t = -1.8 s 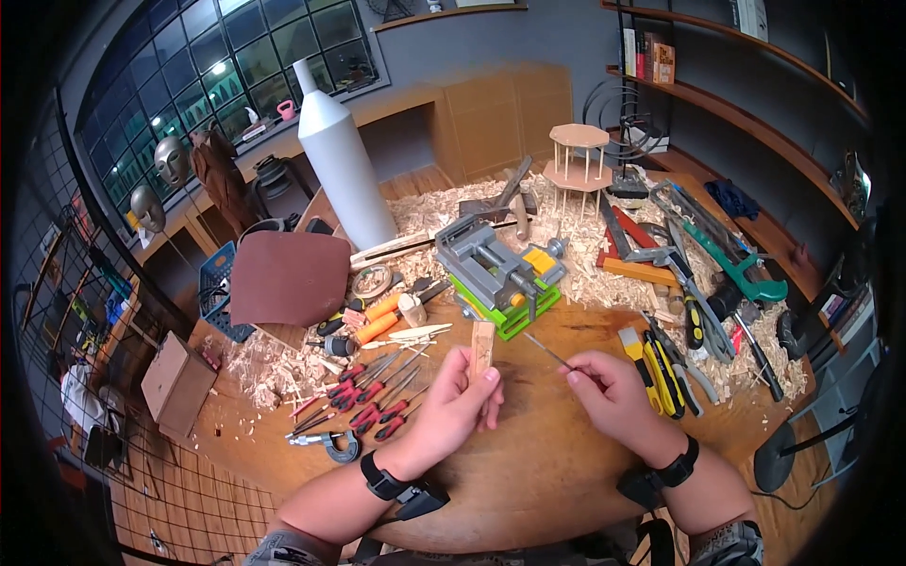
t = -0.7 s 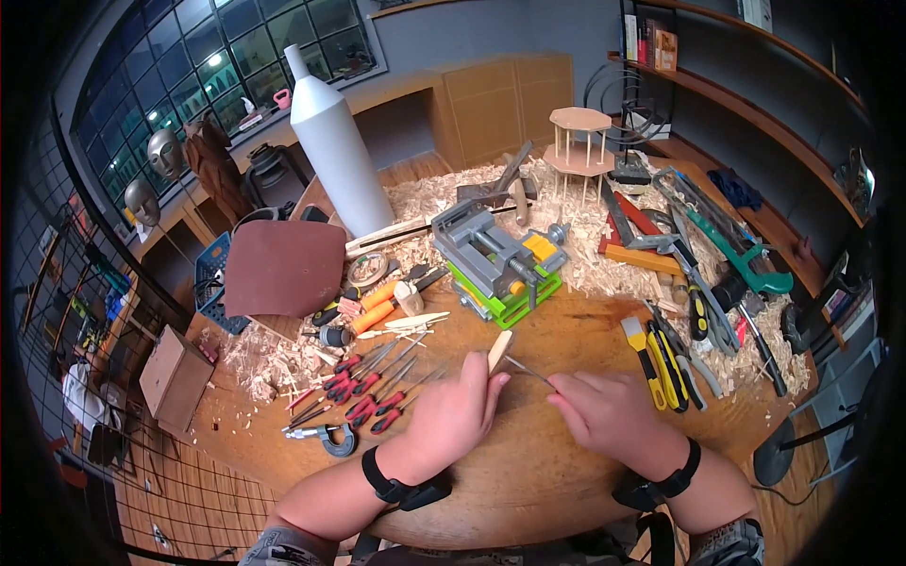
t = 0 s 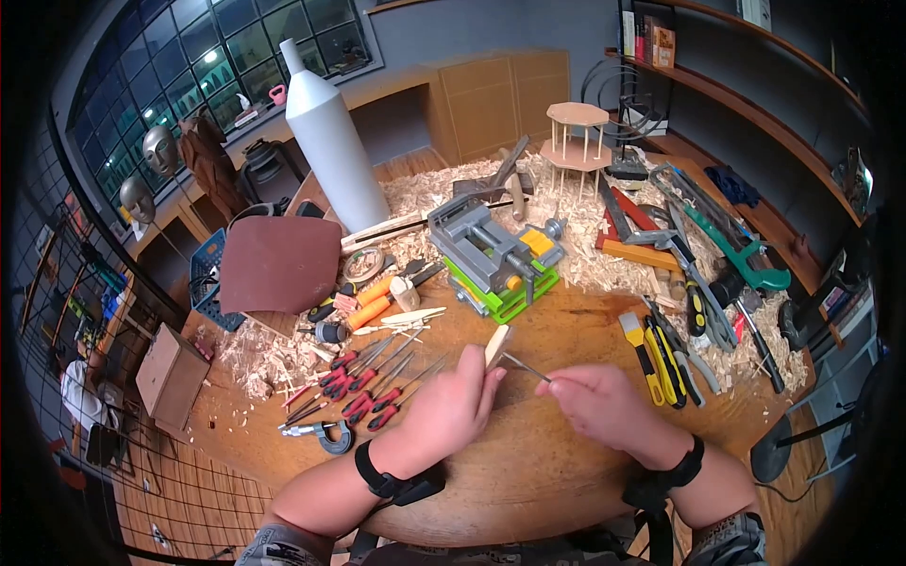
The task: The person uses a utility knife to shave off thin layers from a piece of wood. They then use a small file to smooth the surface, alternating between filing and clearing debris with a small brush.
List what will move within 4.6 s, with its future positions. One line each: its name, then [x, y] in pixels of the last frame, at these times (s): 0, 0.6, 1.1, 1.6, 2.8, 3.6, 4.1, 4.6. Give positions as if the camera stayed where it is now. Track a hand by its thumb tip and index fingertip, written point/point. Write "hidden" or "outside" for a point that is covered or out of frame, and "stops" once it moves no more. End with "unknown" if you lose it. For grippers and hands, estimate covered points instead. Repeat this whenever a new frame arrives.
small flat piece of wood: [494, 351] [492, 352] [493, 351] [494, 359] [502, 322] [497, 333] stops
left hand: [500, 374]/[477, 371] [500, 370]/[505, 371] [501, 370]/[506, 373] [510, 385]/[509, 373] [495, 365]/[509, 369] [500, 373]/[485, 366] stops
right hand: [554, 391]/[546, 392] [551, 393]/[552, 377] [554, 392]/[557, 378] [556, 391]/[555, 378] [565, 380]/[566, 376] [551, 397]/[558, 392] [544, 397]/[551, 392] [544, 400]/[557, 396]

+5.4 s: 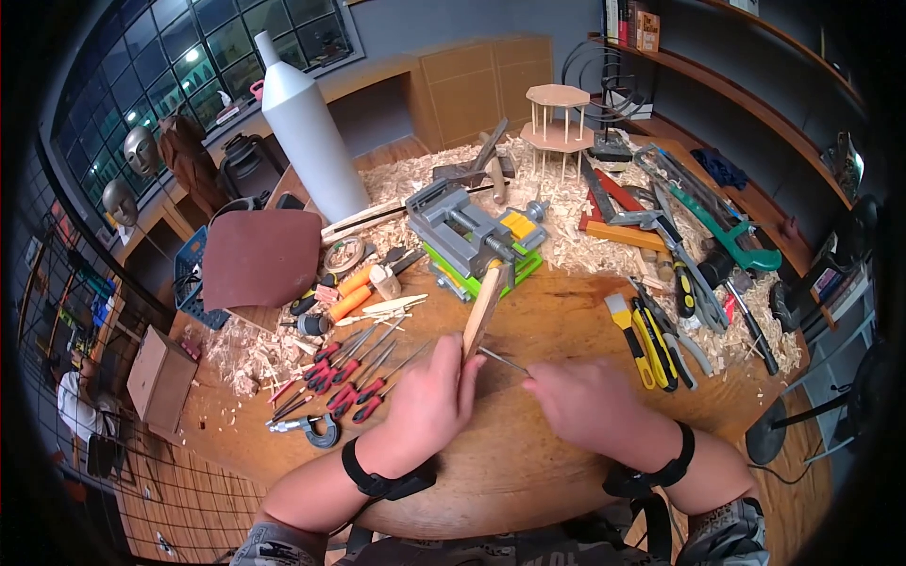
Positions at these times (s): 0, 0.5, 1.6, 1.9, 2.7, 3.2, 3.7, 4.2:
small flat piece of wood: [481, 314] [481, 316] [481, 315] [484, 314] [455, 288] [535, 367] [522, 375] [514, 345]
small file with red and black handle: [525, 369] [530, 368] [524, 370] [529, 372] [562, 342] [588, 329] [549, 358] [591, 322]
left hand: [481, 362]/[460, 356] [484, 364]/[465, 357] [482, 364]/[461, 360] [483, 365]/[461, 360] [459, 336]/[471, 330] [494, 391]/[507, 369] [475, 377]/[478, 337] [484, 381]/[464, 350]
right hand: [529, 386]/[540, 378] [535, 389]/[551, 380] [527, 383]/[535, 379] [530, 382]/[537, 393] [552, 350]/[557, 360] [584, 334]/[553, 319] [530, 401]/[530, 383] [585, 324]/[568, 320]

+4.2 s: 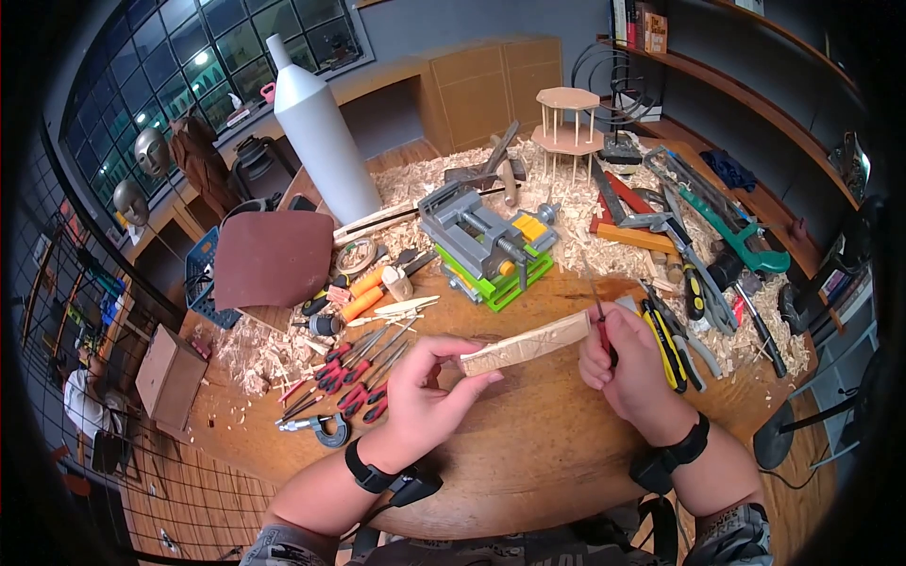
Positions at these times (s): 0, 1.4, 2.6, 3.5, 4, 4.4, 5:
small flat piece of wood: [525, 345] [501, 330] [521, 348] [498, 325] [431, 308] [442, 319] [473, 337]
small file with red and black handle: [602, 323] [560, 342] [538, 357] [544, 355] [553, 344] [548, 348] [548, 355]
left hand: [495, 381]/[476, 350] [498, 356]/[511, 368] [510, 382]/[487, 376] [494, 341]/[505, 356] [410, 303]/[449, 310] [427, 316]/[460, 325] [459, 335]/[492, 344]
right hand: [596, 324]/[578, 321] [570, 346]/[557, 342] [549, 373]/[542, 357] [551, 358]/[545, 380] [562, 357]/[554, 344] [564, 368]/[550, 346] [564, 368]/[549, 347]

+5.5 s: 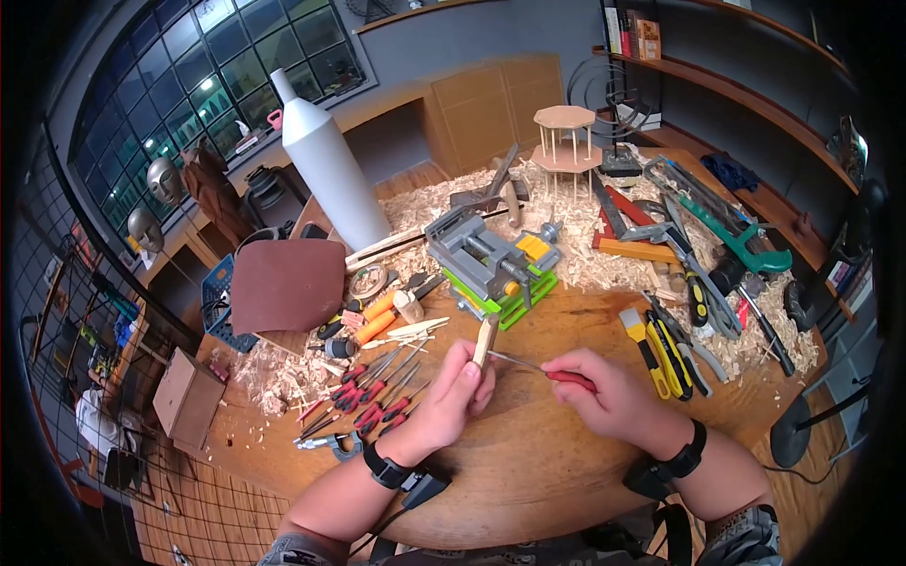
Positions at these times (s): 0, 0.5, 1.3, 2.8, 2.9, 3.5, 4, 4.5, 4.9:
small flat piece of wood: [483, 348] [505, 363] [523, 380] [428, 312] [431, 321] [491, 351] [545, 423] [526, 397] [512, 377]
small file with red and black handle: [545, 372] [554, 375] [545, 382] [578, 384] [585, 356] [608, 334] [593, 320] [372, 403] [386, 401]
left hand: [477, 364]/[494, 364] [495, 381]/[493, 371] [528, 402]/[522, 378] [435, 324]/[433, 325] [446, 329]/[437, 326] [500, 375]/[485, 348] [532, 434]/[547, 408] [553, 446]/[563, 437] [547, 423]/[558, 408]
right hand: [560, 388]/[548, 365] [565, 381]/[552, 371] [543, 396]/[541, 378] [577, 387]/[571, 377] [579, 371]/[576, 361] [587, 341]/[597, 343] [569, 327]/[576, 330] [396, 402]/[390, 395] [378, 368]/[371, 346]

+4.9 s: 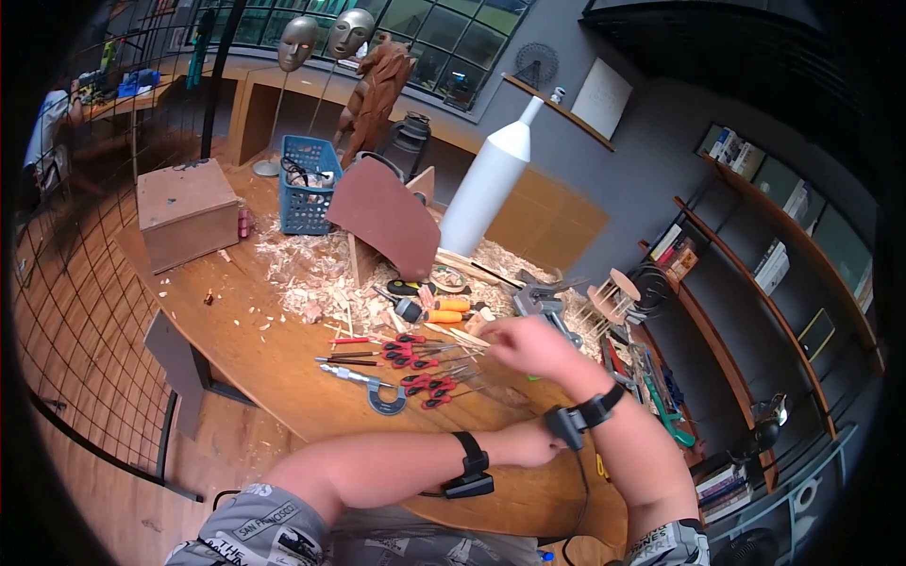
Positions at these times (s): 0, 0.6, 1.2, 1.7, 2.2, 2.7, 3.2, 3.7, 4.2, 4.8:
small flat piece of wood: [555, 408] [549, 385] [569, 402] [528, 400] [560, 391] [558, 394] [554, 399] [551, 405] [565, 405] [552, 408]
yellow and black utility knife: [605, 444] [605, 444] [607, 435] [606, 429] [583, 406] [575, 414] [581, 410] [580, 408] [586, 407] [579, 413]
left hand: [558, 447]/[562, 442] [541, 400]/[541, 384] [564, 409]/[554, 398] [519, 411]/[501, 401] [556, 383]/[568, 389] [554, 388]/[566, 394] [552, 389]/[563, 395] [552, 387]/[565, 401] [562, 385]/[575, 414] [552, 382]/[570, 410]
right hand: [496, 353]/[491, 334] [601, 455]/[611, 447] [614, 453]/[616, 448] [616, 440]/[618, 424] [592, 420]/[588, 396] [587, 425]/[581, 421] [588, 422]/[585, 417] [586, 422]/[584, 417] [592, 422]/[596, 409] [584, 426]/[592, 411]

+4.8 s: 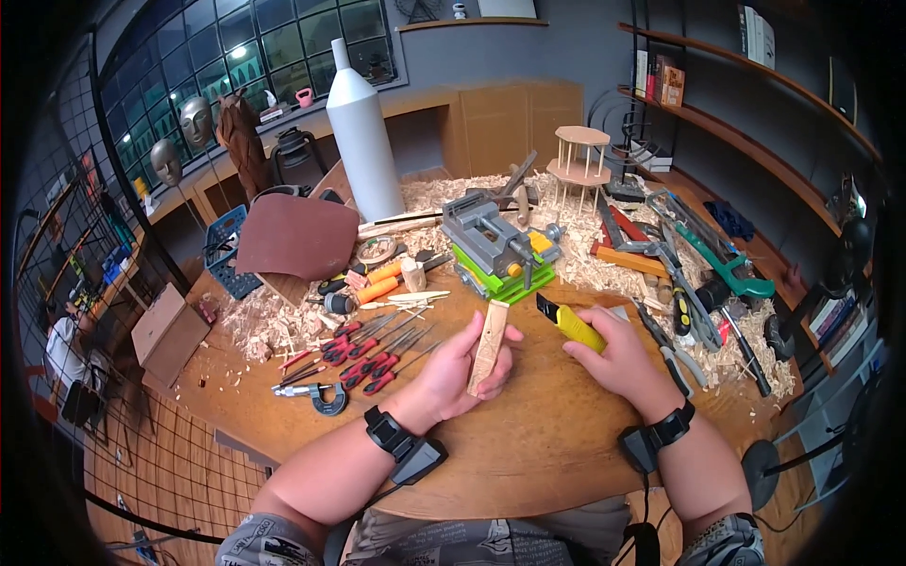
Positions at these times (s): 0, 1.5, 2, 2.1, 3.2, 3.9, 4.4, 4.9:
small flat piece of wood: [488, 347] [507, 339] [505, 331] [504, 330] [510, 340] [514, 353] stops
yellow and black utility knife: [573, 325] [570, 333] [570, 329] [565, 328] [576, 338] [573, 346] [550, 362] [548, 369]
left hand: [475, 313]/[516, 340] [518, 353]/[520, 320] [507, 344]/[508, 318] [502, 342]/[503, 317] [495, 329]/[491, 324] [528, 365]/[535, 353] [532, 368]/[524, 352] [537, 378]/[517, 353]
right hand: [567, 349]/[576, 320] [570, 352]/[569, 312] [574, 349]/[572, 310] [574, 348]/[570, 310] [553, 364]/[551, 346] [552, 364]/[557, 344] [544, 382]/[549, 356] [542, 389]/[546, 364]

